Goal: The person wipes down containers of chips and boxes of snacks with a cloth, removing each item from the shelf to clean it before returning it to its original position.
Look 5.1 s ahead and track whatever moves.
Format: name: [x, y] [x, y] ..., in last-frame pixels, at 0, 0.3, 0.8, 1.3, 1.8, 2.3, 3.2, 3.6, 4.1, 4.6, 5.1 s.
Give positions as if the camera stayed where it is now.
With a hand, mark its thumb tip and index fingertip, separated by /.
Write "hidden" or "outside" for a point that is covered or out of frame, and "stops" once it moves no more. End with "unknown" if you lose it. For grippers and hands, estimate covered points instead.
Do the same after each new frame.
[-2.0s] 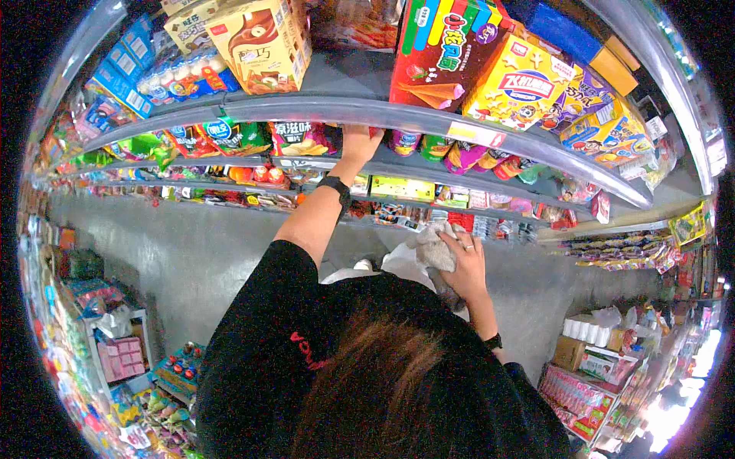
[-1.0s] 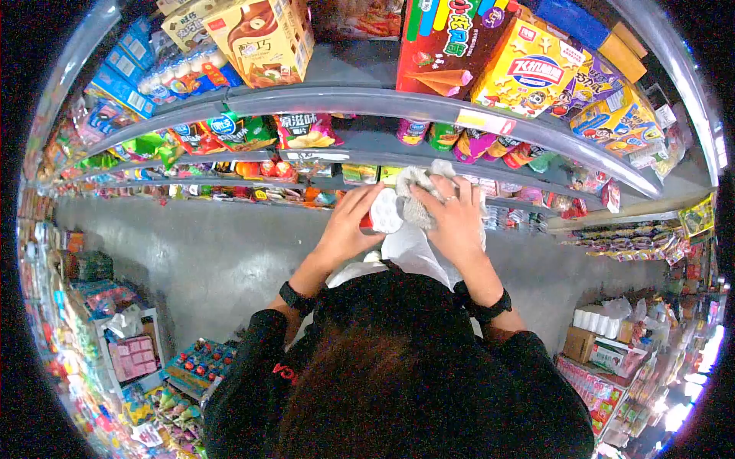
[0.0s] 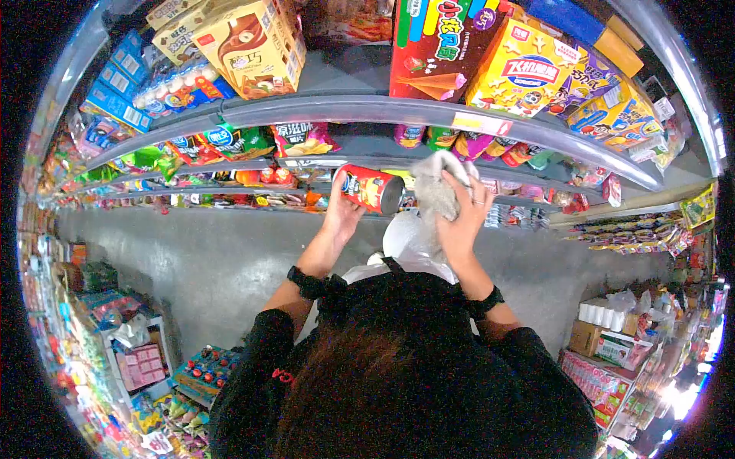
grey cleaning cloth: [436, 189] [409, 193] [422, 194] [453, 222] [468, 235] [477, 239] [486, 243] [485, 246] [487, 249] [487, 253] [499, 230]
short red chip cup: [371, 189] [372, 185] [375, 185] [356, 134] [368, 129] [368, 113] [367, 124] stops
short purple chip cup: [409, 134] [409, 134] [409, 134] [409, 134] [409, 134] [409, 134] [409, 134] [406, 121] [397, 121] stops
left hand: [343, 174]/[357, 172] [348, 170]/[366, 173] [350, 170]/[359, 167] [369, 141]/[342, 109] [380, 130]/[363, 99] [381, 130]/[351, 121] [416, 140]/[385, 119] [421, 129]/[387, 114] [416, 122]/[380, 126] [431, 140]/[394, 138] [455, 130]/[432, 106]
right hand: [435, 213]/[439, 180] [414, 230]/[401, 206] [425, 223]/[415, 196] [462, 234]/[457, 207] [475, 241]/[477, 217] [481, 245]/[488, 221] [490, 259]/[496, 234] [489, 259]/[498, 233] [490, 261]/[499, 236] [488, 264]/[496, 238] [502, 237]/[507, 210]

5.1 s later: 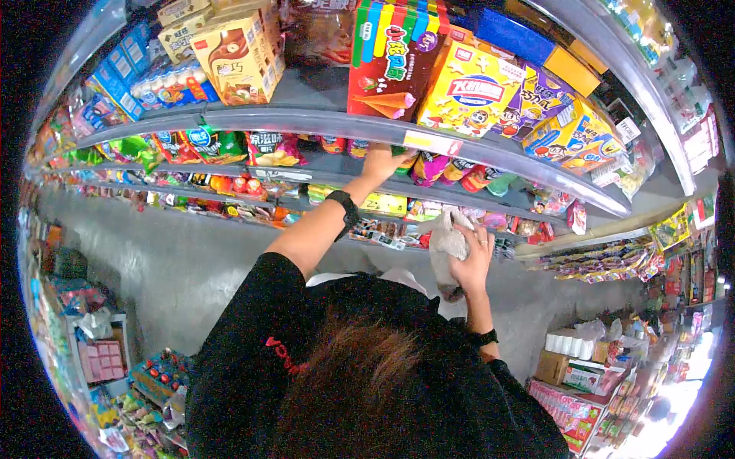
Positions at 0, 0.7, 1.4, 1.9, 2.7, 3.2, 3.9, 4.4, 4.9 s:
grey cleaning cloth: [448, 247] [481, 243] [483, 234] [484, 236] [449, 215] [392, 213] [294, 68] [301, 58] [294, 58]
tall green chip canister: [403, 158] [400, 158] [395, 150] [395, 145] [391, 155] stops
left hand: [413, 151]/[394, 129] [405, 151]/[401, 135] [405, 166]/[380, 147] [398, 164]/[382, 151] [434, 176]/[414, 155] [399, 237]/[381, 179] [274, 111]/[247, 70] [266, 79]/[281, 56] [279, 75]/[276, 63]
right hand: [452, 254]/[456, 227] [489, 253]/[494, 229] [491, 244]/[494, 220] [489, 246]/[491, 223] [451, 214]/[456, 177] [397, 223]/[396, 183] [295, 96]/[308, 44] [273, 85]/[300, 38] [284, 76]/[308, 27]

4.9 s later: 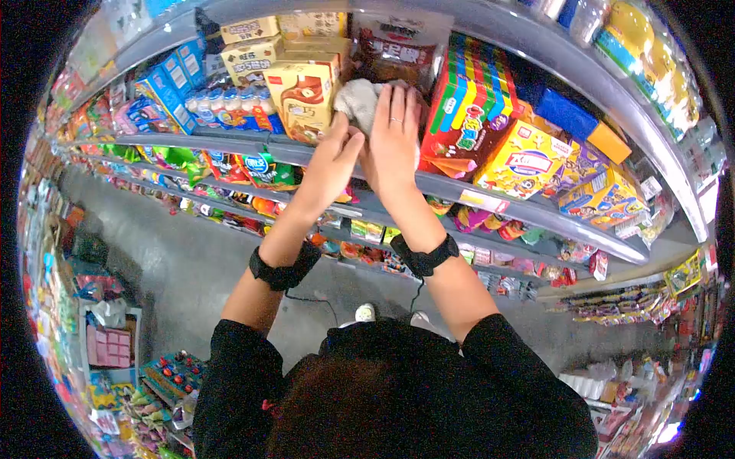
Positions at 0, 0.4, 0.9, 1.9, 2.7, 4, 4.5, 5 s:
grey cleaning cloth: [365, 106] [371, 123] [379, 144] hidden hidden hidden hidden hidden
tall purple chip canister: [471, 218] [471, 218] [471, 218] [480, 204] [482, 211] [468, 232] [436, 272] [440, 276]
left hand: [362, 131]/[355, 114] [361, 167]/[342, 132] [399, 245]/[397, 222] [472, 221]/[463, 203] [484, 225]/[462, 201] [466, 261]/[444, 235] [446, 291]/[426, 270] [446, 295]/[430, 275]
right hand: [361, 128]/[390, 85] [376, 190]/[385, 151] [475, 240]/[486, 231] [472, 218]/[491, 207] [472, 222]/[492, 209] [466, 255]/[478, 233] [462, 196]/[474, 187] [465, 185]/[478, 172]

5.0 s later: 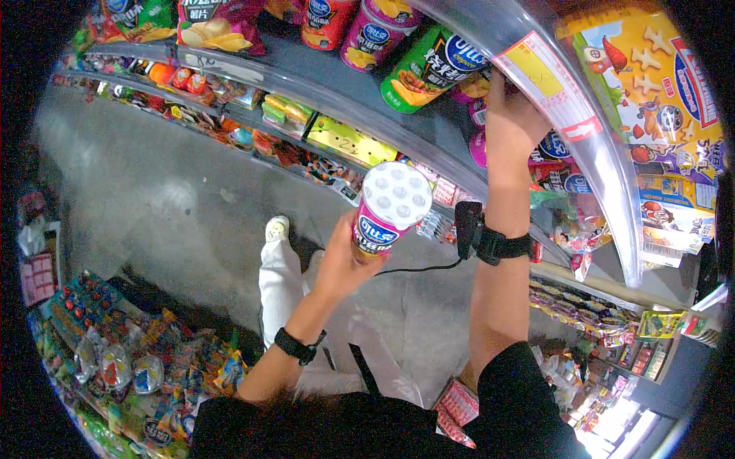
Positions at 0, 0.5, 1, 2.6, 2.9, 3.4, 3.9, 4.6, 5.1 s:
tall purple chip canister: [384, 218] [382, 219] [381, 222] [395, 210] [414, 200] [498, 156] [493, 139] [476, 197] [503, 158]
left hand: [386, 255]/[365, 213] [383, 257]/[361, 214] [379, 253]/[359, 212] [394, 245]/[375, 201] [408, 236]/[386, 184] [457, 195]/[449, 128] [439, 182]/[432, 131] [426, 200]/[405, 143] [452, 172]/[439, 110]
right hand: [486, 67]/[519, 54] [495, 57]/[522, 46] [514, 66]/[532, 56] [500, 73]/[521, 64] [482, 211]/[522, 160] [453, 173]/[509, 150] [470, 148]/[521, 127] [431, 210]/[472, 174] [455, 160]/[490, 142]

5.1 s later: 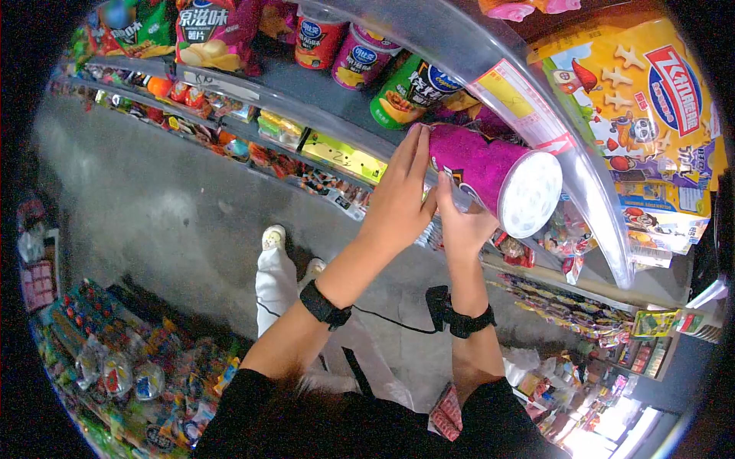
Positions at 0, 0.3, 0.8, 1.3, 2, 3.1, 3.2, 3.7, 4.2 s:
tall purple chip canister: [485, 172] [473, 176] [479, 162] [475, 225] [457, 153] [460, 119] stops
left hand: [436, 187]/[423, 129] [437, 184]/[421, 127] [441, 184]/[435, 124] [436, 234]/[435, 162] [416, 214]/[391, 153] [431, 180]/[423, 133] [430, 178]/[422, 131] [431, 118]/[403, 66] [422, 114]/[394, 64]
right hand: [439, 176]/[472, 157] [436, 175]/[468, 154] [435, 176]/[461, 150] [422, 240]/[464, 198] [465, 149]/[500, 132] [457, 119]/[508, 108] [453, 121]/[508, 109] [442, 139]/[482, 122] [471, 171]/[498, 175]

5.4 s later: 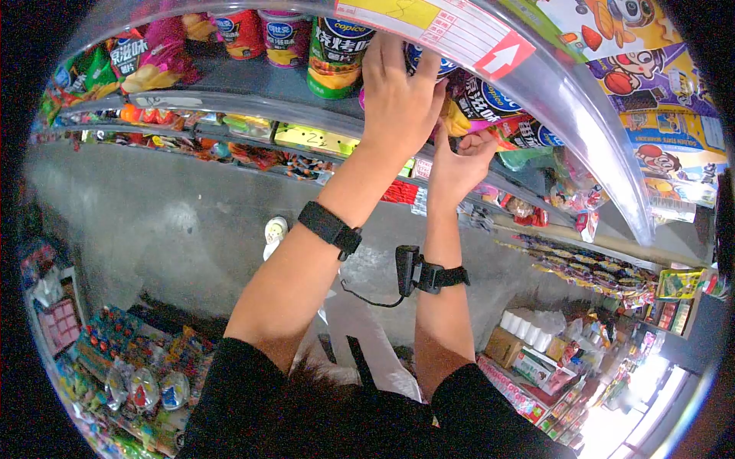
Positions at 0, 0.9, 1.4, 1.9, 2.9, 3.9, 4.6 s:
tall purple chip canister: [479, 103] [471, 108] [465, 108] [455, 131] [452, 154] hidden [340, 232]
left hand: [441, 83]/[439, 33] [419, 183]/[419, 147] [407, 193]/[415, 145] [400, 198]/[398, 171] [456, 212]/[432, 150] unknown
right hand: [439, 124]/[472, 134] [433, 120]/[468, 131] [430, 122]/[467, 122] [428, 156]/[465, 150] [423, 216]/[458, 187] [466, 72]/[482, 53] [482, 60]/[502, 39]

